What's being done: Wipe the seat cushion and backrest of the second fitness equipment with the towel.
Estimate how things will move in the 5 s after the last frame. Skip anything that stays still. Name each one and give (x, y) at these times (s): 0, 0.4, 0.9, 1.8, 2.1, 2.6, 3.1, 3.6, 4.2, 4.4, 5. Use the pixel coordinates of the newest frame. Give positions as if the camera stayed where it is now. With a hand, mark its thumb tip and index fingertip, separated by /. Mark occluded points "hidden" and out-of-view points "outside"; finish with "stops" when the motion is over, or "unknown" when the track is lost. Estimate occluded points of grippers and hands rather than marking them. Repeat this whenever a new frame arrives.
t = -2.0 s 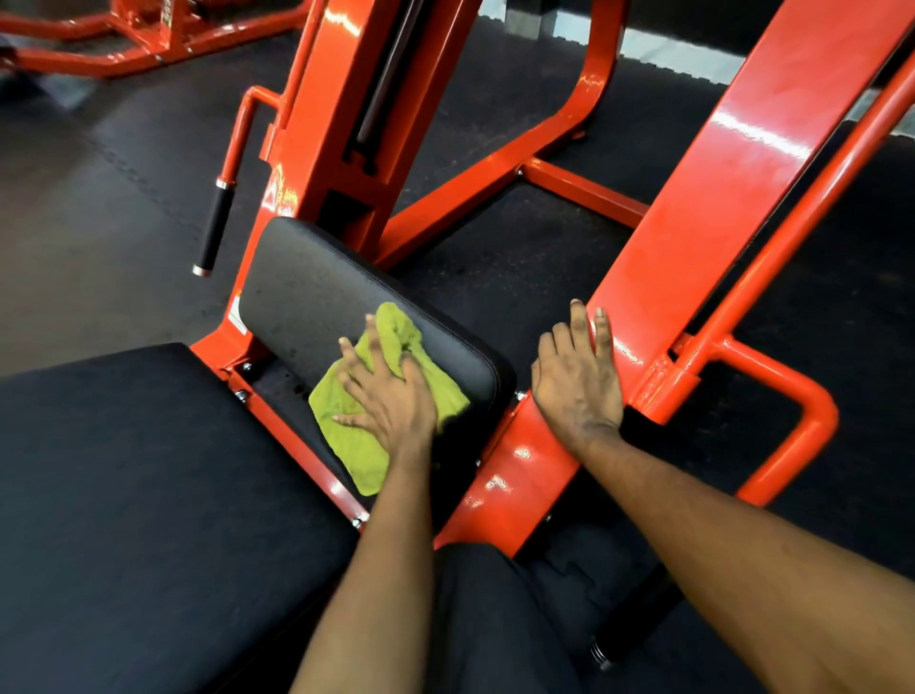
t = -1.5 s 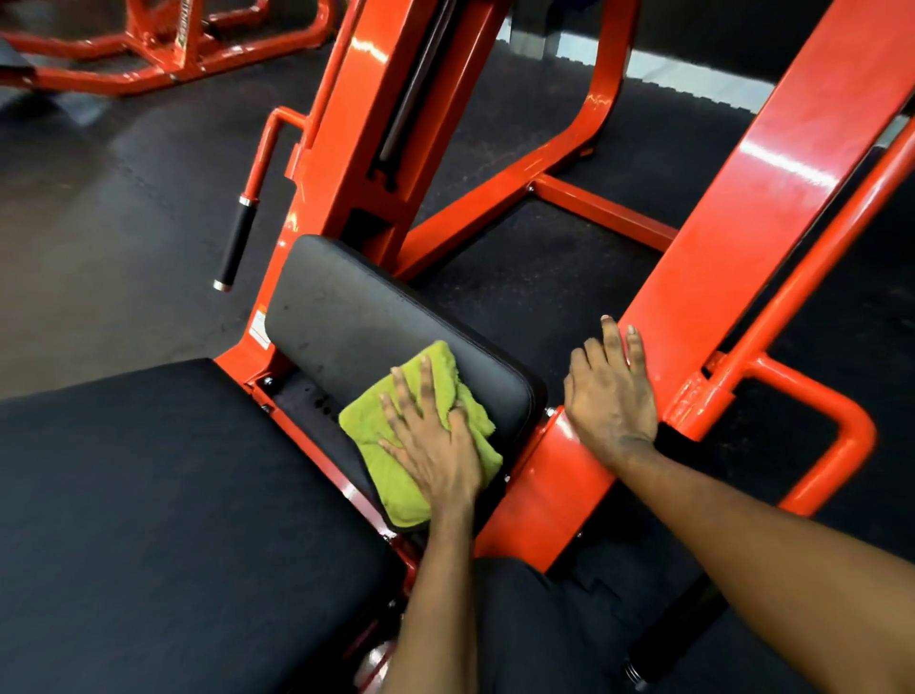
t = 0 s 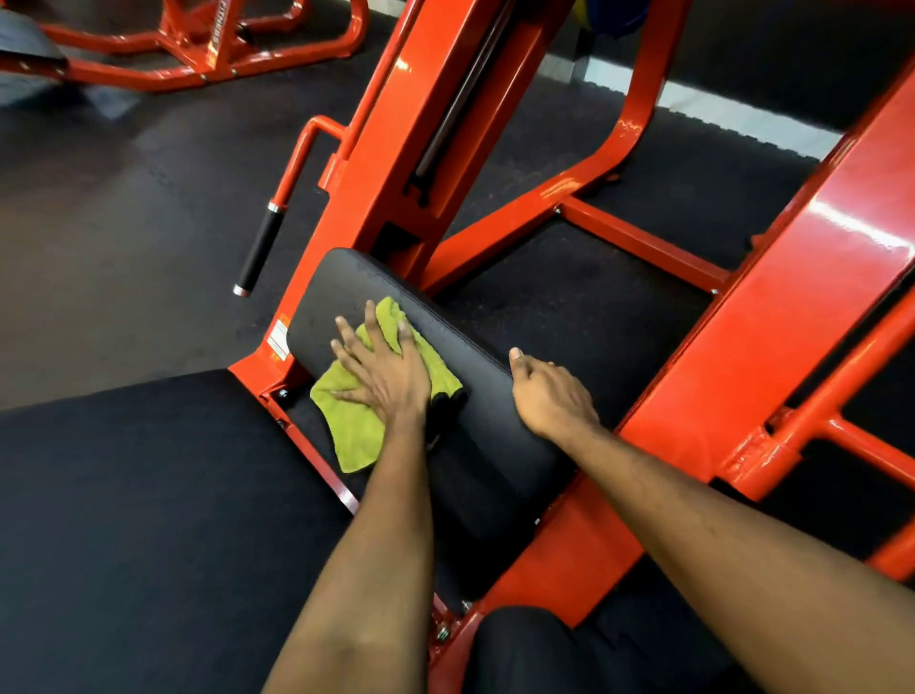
green microfiber towel: (380, 384) (411, 443) (420, 394) (413, 399) (384, 367) (336, 320) (328, 293) (360, 397) (353, 391) (396, 442) (316, 305)
left hand: (404, 325)/(372, 308) (432, 397)/(388, 372) (479, 372)/(457, 326) (465, 360)/(444, 320) (412, 316)/(393, 289) (380, 283)/(363, 256) (358, 249)/(348, 236) (375, 355)/(338, 335) (361, 359)/(326, 336) (407, 408)/(377, 373) (348, 275)/(343, 255)
right hand: (519, 350)/(515, 362) (517, 348)/(516, 373) (520, 347)/(520, 368) (520, 349)/(527, 376) (475, 317)/(491, 334) (448, 314)/(464, 336) (449, 312)/(472, 339) (447, 315)/(471, 343) stops

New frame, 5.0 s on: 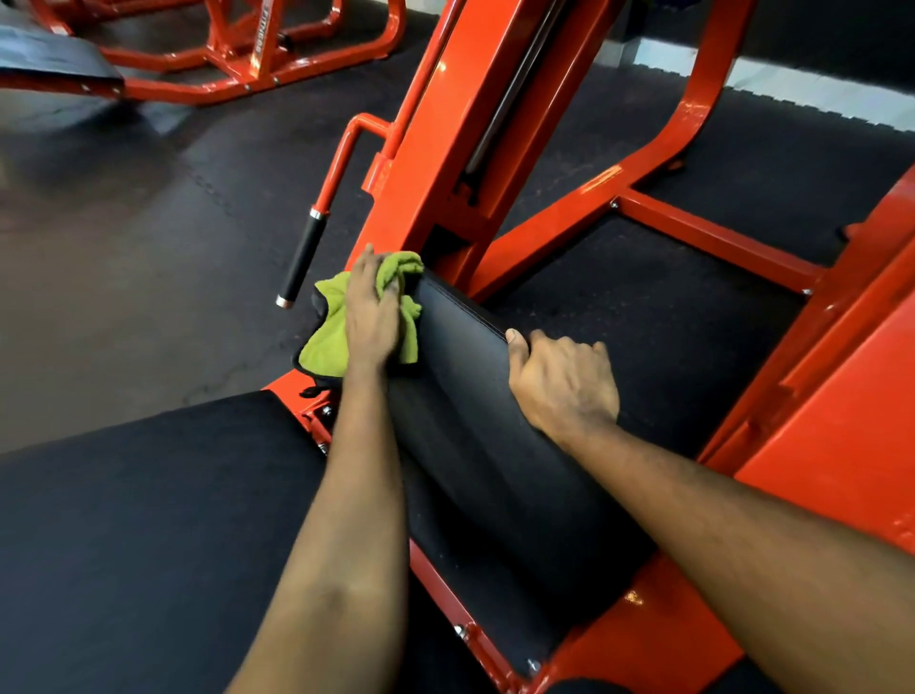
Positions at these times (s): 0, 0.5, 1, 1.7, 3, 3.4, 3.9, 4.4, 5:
green microfiber towel: (362, 321) (350, 330) (438, 451) (577, 599) (547, 402) (567, 430) (571, 424) (500, 368) (434, 305)
left hand: (397, 286)/(391, 264) (359, 301)/(340, 302) (445, 439)/(416, 407) (582, 547)/(533, 415) (637, 383)/(602, 367) (653, 421)/(621, 400) (665, 438)/(640, 416) (582, 354)/(552, 345) (486, 284)/(462, 271)
right hand: (513, 333)/(541, 367) (514, 331)/(539, 364) (514, 335)/(540, 362) (586, 461)/(570, 460) (741, 465)/(746, 419) (753, 467)/(751, 417) (762, 465)/(748, 418) (759, 464)/(750, 422) (585, 347)/(576, 360)

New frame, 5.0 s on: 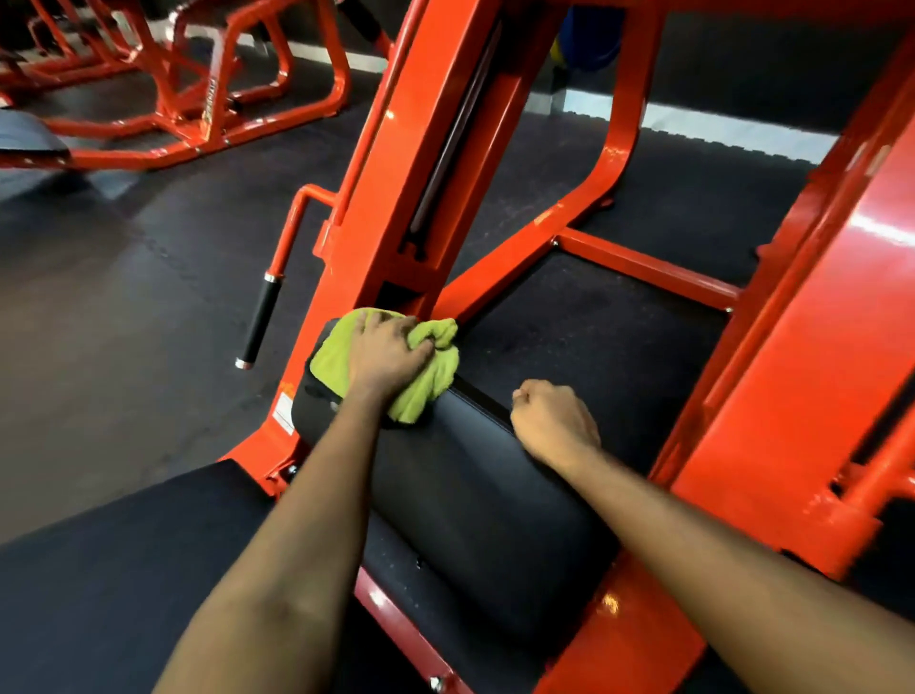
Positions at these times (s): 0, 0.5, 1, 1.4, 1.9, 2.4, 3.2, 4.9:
green microfiber towel: (386, 362) (391, 369) (377, 355) (332, 332) (320, 361) (297, 363) (296, 377) hidden
left hand: (431, 339)/(410, 327) (426, 357)/(423, 345) (422, 362)/(425, 350) (354, 316)/(355, 311) (317, 355)/(318, 342) (332, 327)/(325, 317) (315, 351)/(310, 332) unknown
right hand: (524, 391)/(519, 403) (511, 398)/(514, 411) (478, 373)/(483, 398) (478, 377)/(481, 405) (474, 374)/(478, 404) stops

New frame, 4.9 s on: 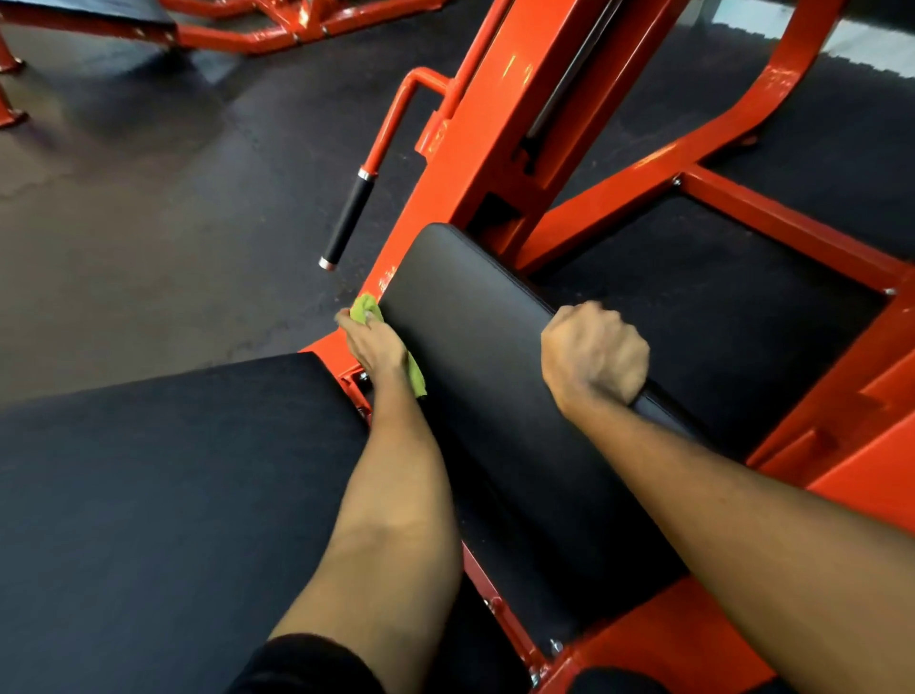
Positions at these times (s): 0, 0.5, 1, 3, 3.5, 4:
green microfiber towel: hidden hidden (446, 448) (712, 405) (681, 483) (658, 541)
right hand: (582, 311)/(584, 343) (581, 309)/(583, 339) (580, 308)/(585, 331) (893, 475)/(893, 413) unknown

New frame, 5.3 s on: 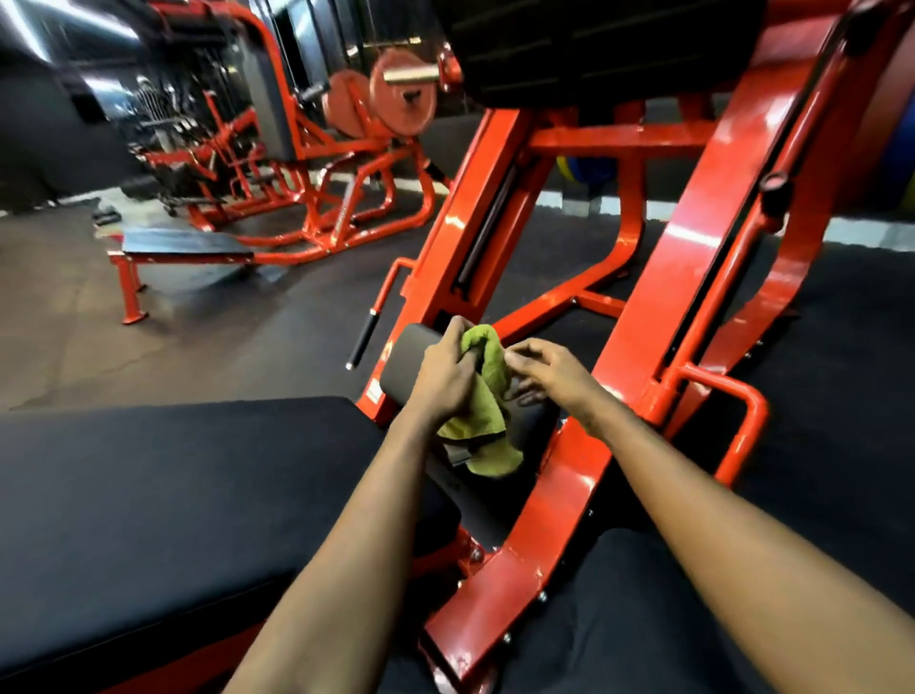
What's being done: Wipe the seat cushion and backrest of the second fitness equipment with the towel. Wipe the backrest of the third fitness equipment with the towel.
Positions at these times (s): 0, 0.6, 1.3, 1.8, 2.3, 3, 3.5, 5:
green microfiber towel: (480, 401) (409, 411) (368, 158) outside hidden hidden hidden hidden
left hand: (471, 355)/(476, 345) (374, 331)/(389, 312) (204, 143)/(219, 140) unknown
right hand: (505, 361)/(503, 361) (447, 408)/(455, 398) (444, 80)/(513, 102) outside outside outside outside unknown

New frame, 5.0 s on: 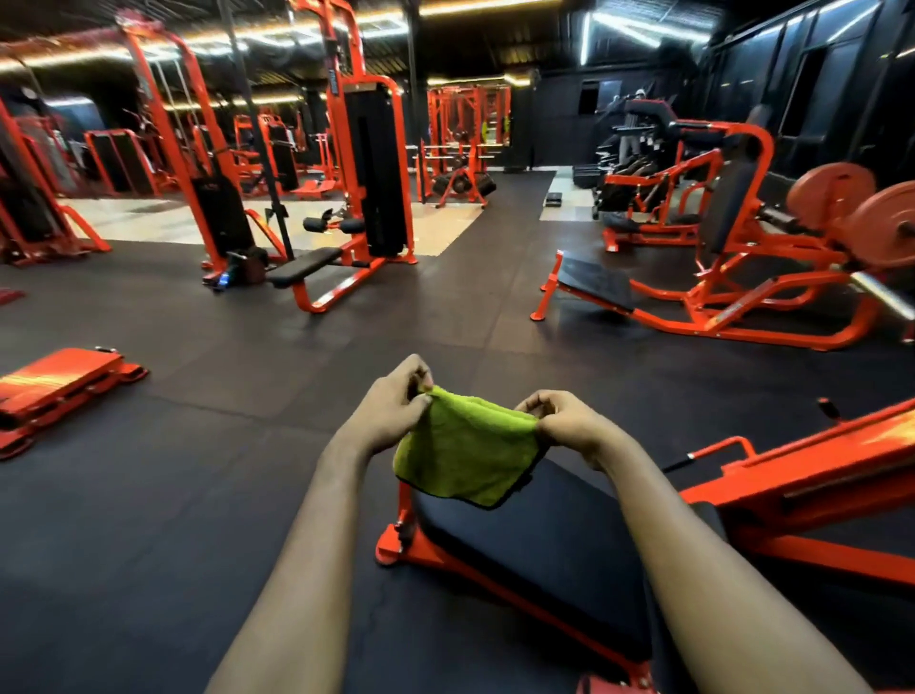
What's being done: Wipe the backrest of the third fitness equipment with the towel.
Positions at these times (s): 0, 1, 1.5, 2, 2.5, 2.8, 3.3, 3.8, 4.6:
green microfiber towel: (469, 448) (298, 326) (321, 274) (406, 240) (476, 222) (522, 209) (591, 198) (650, 191) (705, 207)
left hand: (423, 401)/(426, 391) (272, 306)/(262, 308) (308, 251)/(303, 255) (399, 220)/(393, 226) (474, 206)/(469, 208) (521, 193)/(518, 197) (592, 179)/(588, 184) (652, 174)/(646, 180) (713, 190)/(706, 194)
right hand: (530, 428)/(517, 419) (330, 302)/(324, 300) (344, 253)/(352, 263) (426, 229)/(428, 233) (493, 209)/(498, 217) (538, 202)/(540, 205) (609, 189)/(612, 194) (668, 186)/(668, 187) (722, 207)/(720, 210)

